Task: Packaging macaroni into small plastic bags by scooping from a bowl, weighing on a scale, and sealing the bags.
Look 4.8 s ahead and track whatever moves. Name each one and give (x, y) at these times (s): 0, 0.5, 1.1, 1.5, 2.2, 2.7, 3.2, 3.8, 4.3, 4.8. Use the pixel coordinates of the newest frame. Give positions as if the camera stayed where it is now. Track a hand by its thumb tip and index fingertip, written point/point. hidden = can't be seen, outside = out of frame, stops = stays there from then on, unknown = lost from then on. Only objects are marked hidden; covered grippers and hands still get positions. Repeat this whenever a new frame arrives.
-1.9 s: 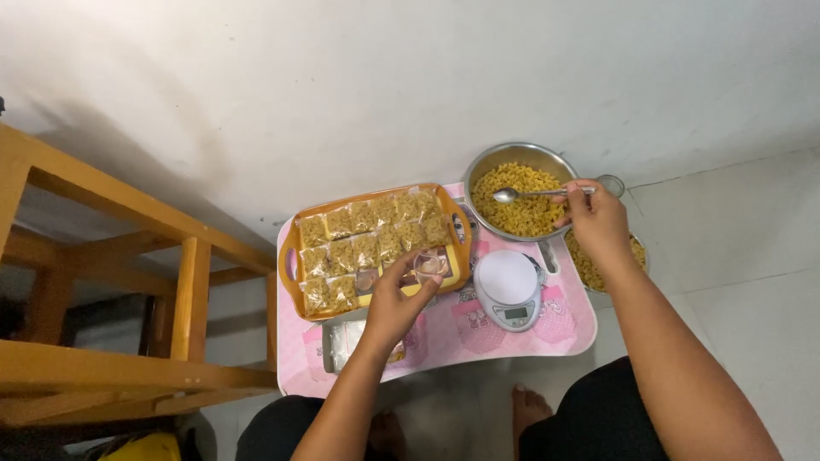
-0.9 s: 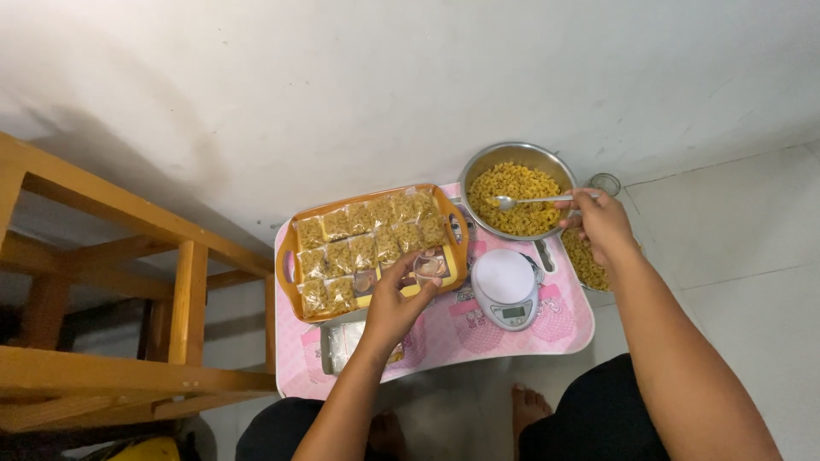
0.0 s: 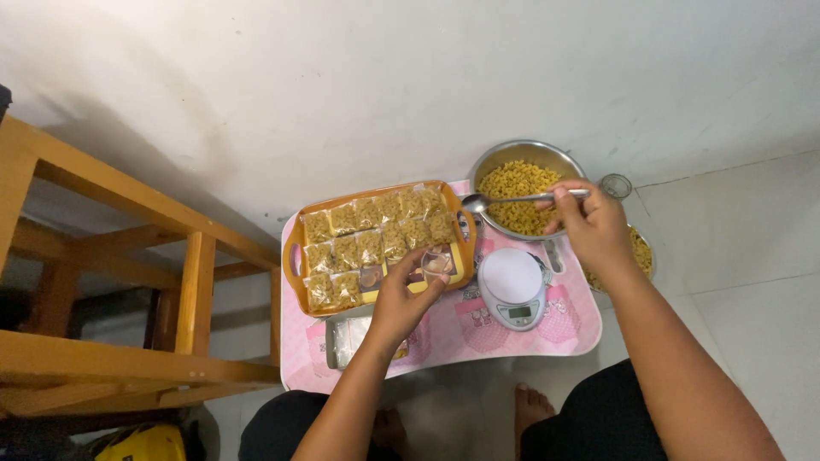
long metal spoon: (523, 199) (553, 207) (561, 205) (532, 204) (509, 208) (544, 206) (551, 207) (540, 198) (495, 224) (541, 207)
right hand: (563, 191)/(551, 189) (585, 200)/(578, 199) (598, 199)/(588, 198) (573, 192)/(562, 192) (546, 201)/(534, 199) (569, 199)/(563, 198) (581, 201)/(577, 199) (583, 189)/(570, 190) (524, 213)/(512, 215) (569, 201)/(565, 199)

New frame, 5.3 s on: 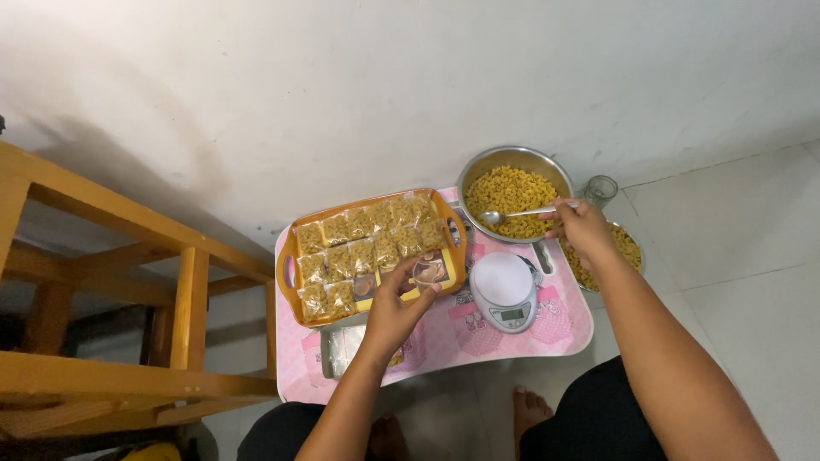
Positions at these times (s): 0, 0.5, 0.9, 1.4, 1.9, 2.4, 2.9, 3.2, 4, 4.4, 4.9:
long metal spoon: (528, 213) (530, 206) (480, 237) (537, 205) (536, 215) (542, 208) (556, 196) (552, 186) (496, 203) (500, 186) (540, 217)
small clear plastic bag: (428, 271) (428, 272) (429, 272) (428, 272) (427, 272) (424, 272) (420, 267) (428, 245) (435, 238) (431, 235) (428, 242)
left hand: (439, 288)/(423, 258) (439, 289)/(423, 259) (441, 288)/(423, 258) (439, 290)/(423, 258) (436, 287)/(419, 258) (436, 286)/(418, 257) (438, 282)/(418, 254) (441, 269)/(430, 235) (448, 252)/(438, 227) (442, 250)/(430, 225) (442, 260)/(430, 232)
right hand: (561, 205)/(553, 204) (565, 197)/(560, 196) (512, 221)/(503, 222) (565, 197)/(557, 198) (567, 205)/(562, 206) (576, 202)/(566, 202) (595, 188)/(584, 189) (591, 176)/(579, 178) (537, 188)/(525, 189) (537, 177)/(524, 177) (569, 209)/(562, 209)

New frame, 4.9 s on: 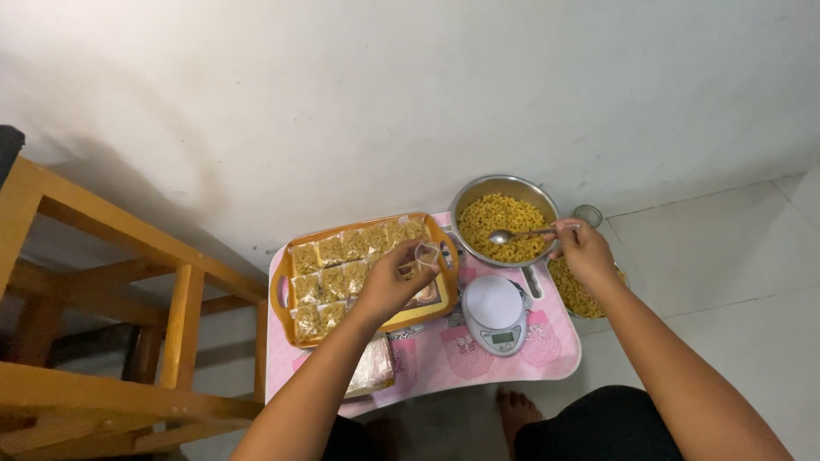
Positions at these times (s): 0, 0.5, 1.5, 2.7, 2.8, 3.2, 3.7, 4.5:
long metal spoon: (533, 233) (532, 238) (497, 233) (526, 234) (525, 235) (529, 233) (515, 227) (535, 227)
right hand: (561, 226)/(554, 225) (565, 229)/(554, 232) (532, 221)/(519, 221) (553, 228)/(546, 228) (553, 228)/(547, 228) (562, 227)/(551, 227) (552, 216)/(542, 216) (561, 220)/(553, 222)

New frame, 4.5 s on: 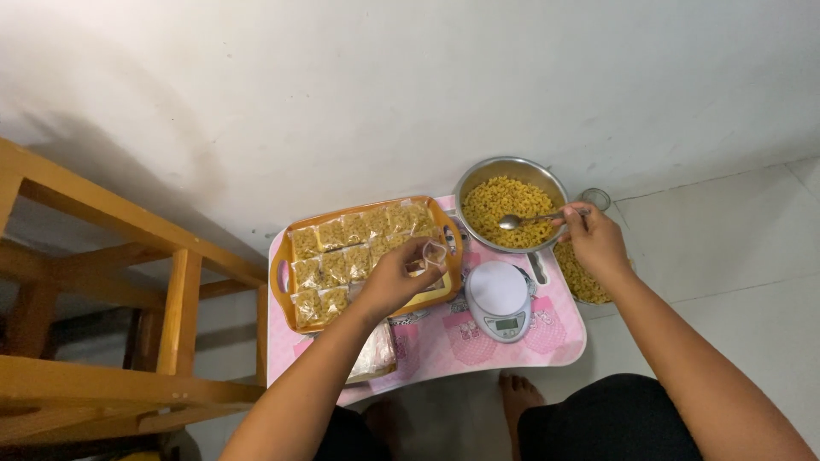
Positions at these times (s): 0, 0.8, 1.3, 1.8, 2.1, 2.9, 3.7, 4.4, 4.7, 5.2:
long metal spoon: (542, 218) (552, 222) (554, 216) (505, 224) (492, 227) (534, 223) (537, 218) (496, 223) (534, 211) (530, 224)
right hand: (569, 211)/(561, 213) (585, 214)/(574, 218) (587, 210)/(576, 212) (542, 213)/(528, 213) (520, 223)/(510, 222) (561, 217)/(555, 216) (573, 215)/(563, 214) (529, 218)/(516, 217) (562, 206)/(552, 207) (559, 218)/(552, 216)

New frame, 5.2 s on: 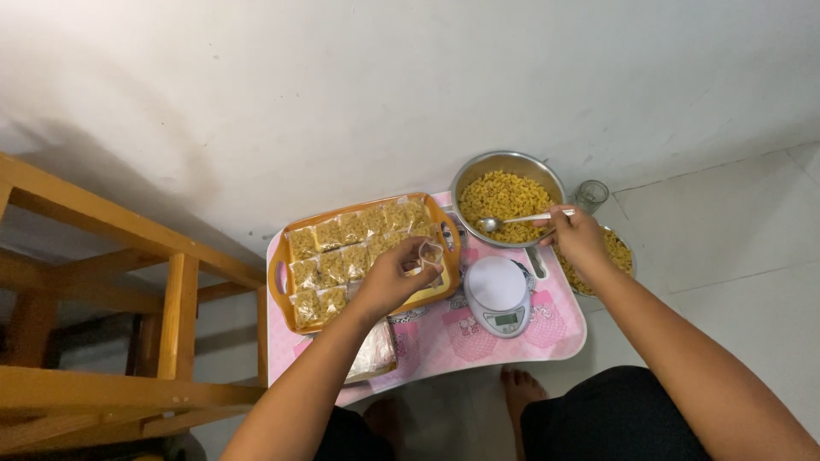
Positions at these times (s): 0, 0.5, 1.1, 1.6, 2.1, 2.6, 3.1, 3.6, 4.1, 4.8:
long metal spoon: (525, 219) (528, 219) (532, 214) (495, 222) (519, 205) (528, 219) (534, 216) (524, 214) (525, 208) (507, 206)
right hand: (554, 212)/(547, 211) (551, 213)/(544, 212) (567, 210)/(555, 208) (528, 210)/(517, 211) (546, 202)/(538, 202) (555, 214)/(549, 211) (566, 211)/(556, 211) (552, 210)/(545, 210) (561, 202)/(551, 202) (535, 201)/(525, 200)

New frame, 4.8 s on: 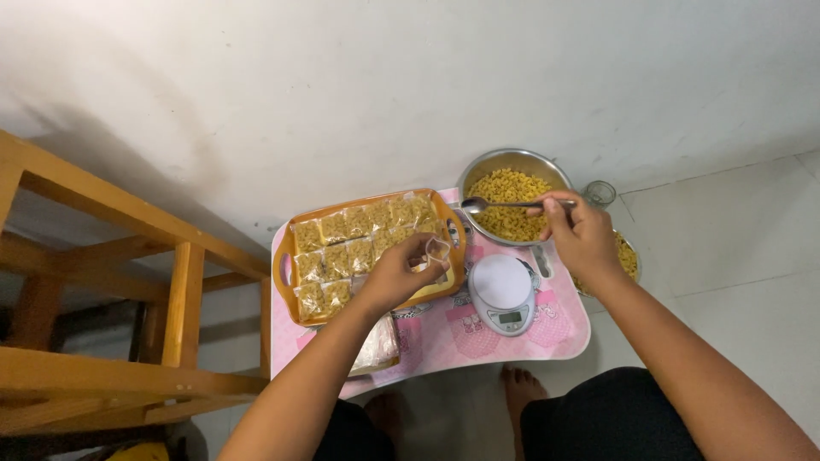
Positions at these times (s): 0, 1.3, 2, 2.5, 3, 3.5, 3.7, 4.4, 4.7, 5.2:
long metal spoon: (516, 205) (546, 215) (504, 221) (536, 206) (536, 218) stops
right hand: (545, 201)/(534, 199) (577, 210)/(566, 210) (538, 210)/(526, 210) (567, 200)/(560, 201) (567, 211)/(560, 212) (568, 210)/(560, 211) (563, 211)/(557, 212) (574, 211)/(566, 211) (568, 210)/(559, 210) (565, 213)/(557, 211)

